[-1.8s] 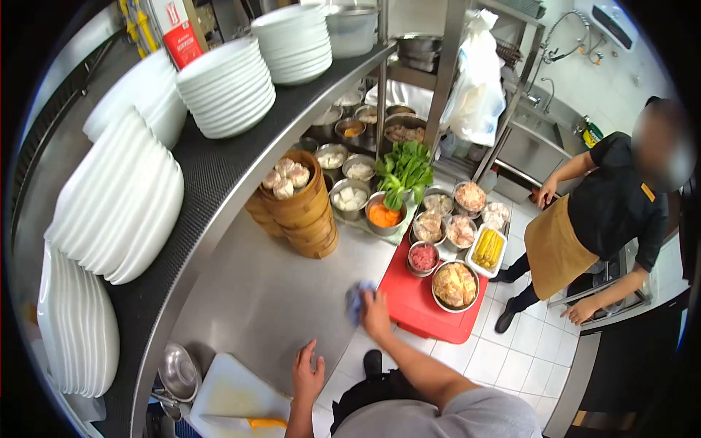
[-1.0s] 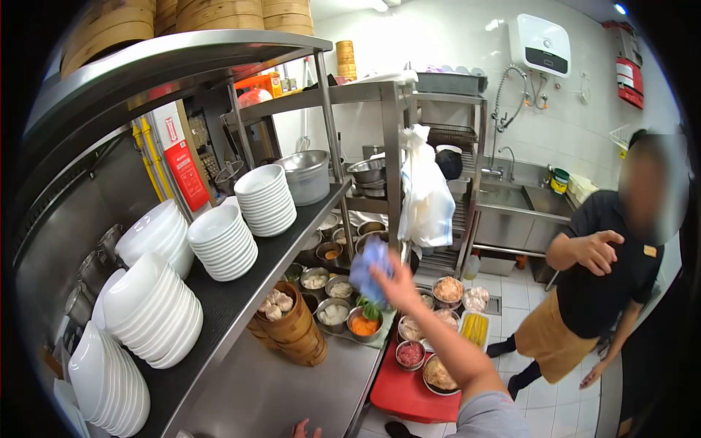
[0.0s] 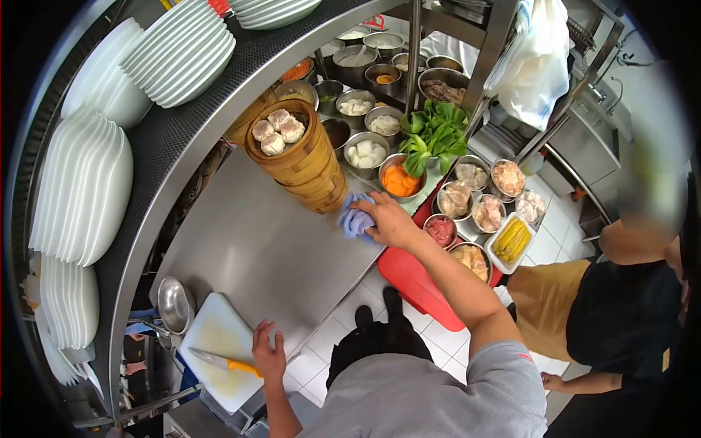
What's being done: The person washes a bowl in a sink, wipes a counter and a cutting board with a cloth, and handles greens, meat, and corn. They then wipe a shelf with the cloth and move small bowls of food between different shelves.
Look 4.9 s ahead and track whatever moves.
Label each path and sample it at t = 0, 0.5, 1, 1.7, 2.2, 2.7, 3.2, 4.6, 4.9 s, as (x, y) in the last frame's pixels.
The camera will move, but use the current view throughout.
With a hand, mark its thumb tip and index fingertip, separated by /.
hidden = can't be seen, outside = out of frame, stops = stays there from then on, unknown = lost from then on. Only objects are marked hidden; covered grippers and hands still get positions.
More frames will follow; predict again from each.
blue cloth: (356, 216) (287, 329) (278, 287) (281, 284) (281, 279) (280, 277) (272, 260) stops
bunch of leafy greens: (435, 135) (435, 135) (435, 135) (437, 128) (438, 126) (435, 125) (447, 125) (441, 126) (440, 127)
left hand: (278, 334)/(274, 326) (263, 354)/(259, 345) (253, 358)/(250, 349) (288, 315)/(285, 308) (296, 293)/(292, 284) (300, 292)/(297, 282) (417, 150)/(411, 132) (412, 138)/(415, 124) (412, 136)/(403, 127)
right hand: (368, 232)/(359, 205) (292, 348)/(280, 341) (286, 303)/(285, 287) (439, 155)/(434, 149) (426, 157)/(424, 139) (445, 133)/(446, 131) (487, 178)/(490, 170) (429, 149)/(427, 143) (441, 171)/(440, 155)

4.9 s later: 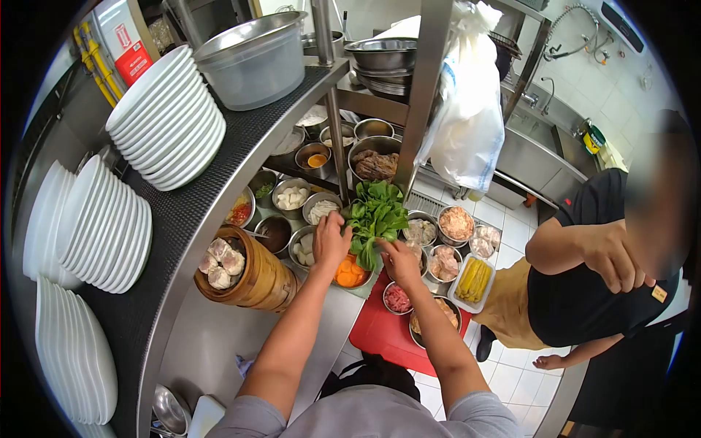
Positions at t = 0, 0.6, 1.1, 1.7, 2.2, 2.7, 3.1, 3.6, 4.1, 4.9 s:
blue cloth: (244, 366) (244, 366) (244, 366) (244, 366) (244, 366) (244, 366) (244, 366) (260, 379) (276, 373) (246, 333)
bunch of leafy greens: (376, 217) (376, 210) (376, 204) (368, 205) (372, 202) (382, 206) (363, 200) (369, 213) stops
left hand: (350, 229)/(340, 222) (365, 246)/(353, 242) (375, 230)/(361, 209) (367, 225)/(352, 197) (372, 222)/(358, 199) (370, 209)/(353, 185) (365, 247)/(355, 223) (270, 393)/(261, 388) outside outside
right hand: (386, 255)/(381, 240) (388, 228)/(406, 225) (379, 214)/(390, 206) (365, 225)/(371, 215) (371, 205)/(375, 199) (403, 221)/(401, 222) (375, 211)/(375, 209) (377, 243)/(376, 238) (264, 390)/(257, 373) (227, 346)/(219, 334)

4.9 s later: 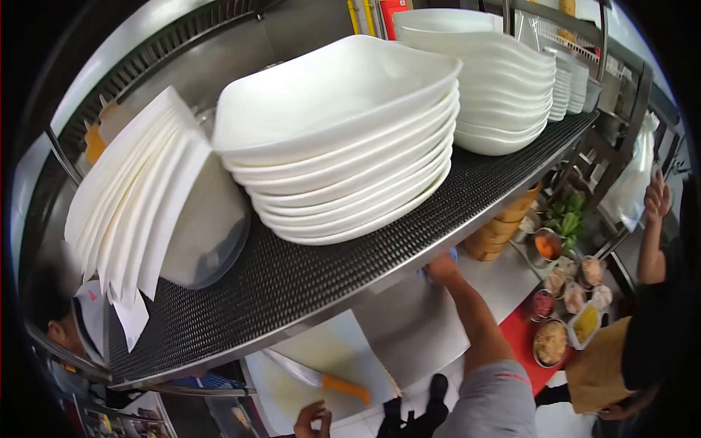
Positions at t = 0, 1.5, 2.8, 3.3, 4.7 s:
blue cloth: (440, 261) (320, 388) (329, 358) (381, 391) (366, 436)
knife with orange handle: (318, 378) (325, 397) (282, 409) (305, 379) (319, 366)
left hand: (327, 413)/(323, 407) (330, 437)/(317, 435) outside (278, 414)/(271, 406) outside
right hand: (420, 261)/(416, 248) (330, 400)/(319, 394) (334, 364)/(322, 348) (374, 396)/(382, 384) (383, 423)/(388, 415)

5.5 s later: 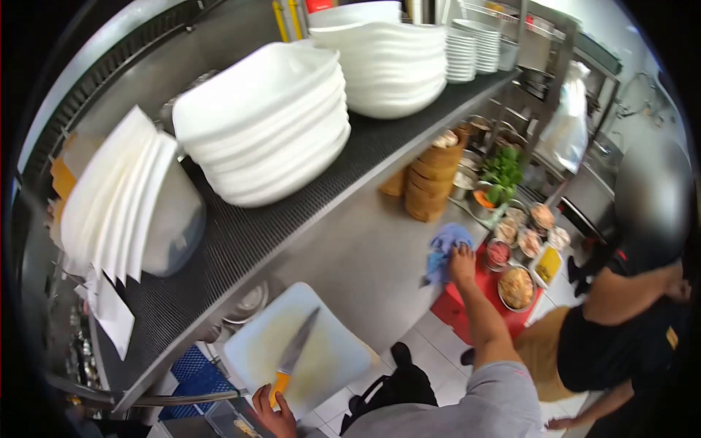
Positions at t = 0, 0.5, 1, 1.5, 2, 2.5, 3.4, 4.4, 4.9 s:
blue cloth: (447, 252) (435, 274) (423, 296) (409, 318) (248, 435) (258, 421) outside (337, 374) (404, 385)

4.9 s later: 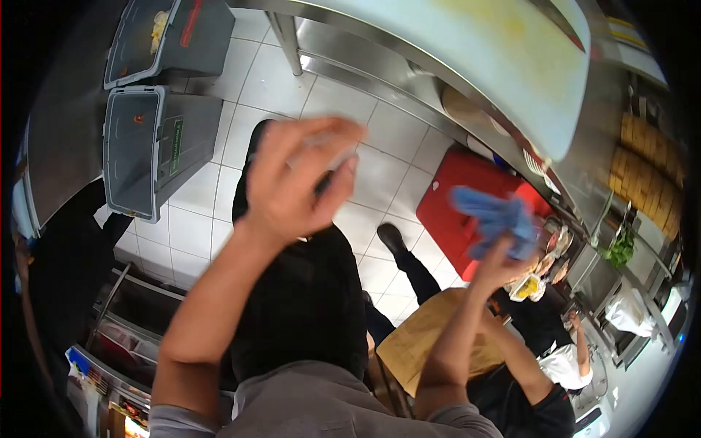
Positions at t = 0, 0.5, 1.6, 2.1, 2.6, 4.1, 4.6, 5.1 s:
blue cloth: (496, 221) (596, 176) hidden hidden hidden (422, 204) (498, 143) (504, 235)
round beige container: (464, 106) (464, 106) (393, 154) (376, 92) hidden hidden hidden hidden
left hand: (347, 150)/(356, 128) (453, 83)/(508, 69) (461, 108)/(527, 96) (427, 90)/(519, 76) unknown
right hand: (511, 228)/(530, 230) (546, 196)/(552, 197) (393, 171)/(425, 170) (376, 89)/(380, 84) unknown

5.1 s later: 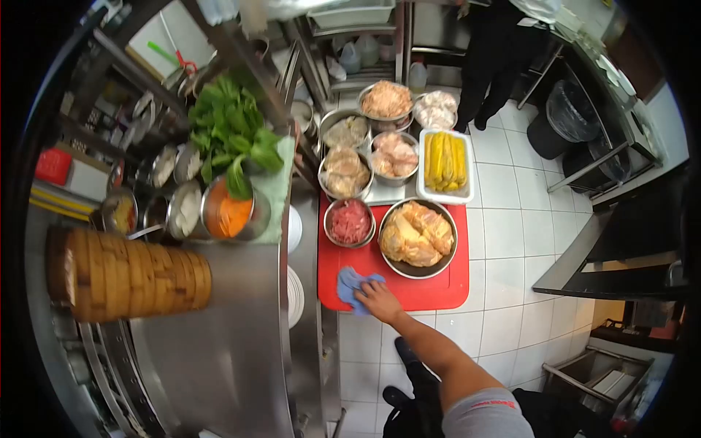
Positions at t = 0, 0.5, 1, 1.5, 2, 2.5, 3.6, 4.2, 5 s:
blue cloth: (380, 339) (482, 310) (216, 331) (218, 339) stops
white tray of yellow corn: (446, 164) (446, 164) (446, 164) (446, 164) (445, 162) (446, 164) (512, 102) (448, 164) (450, 161)

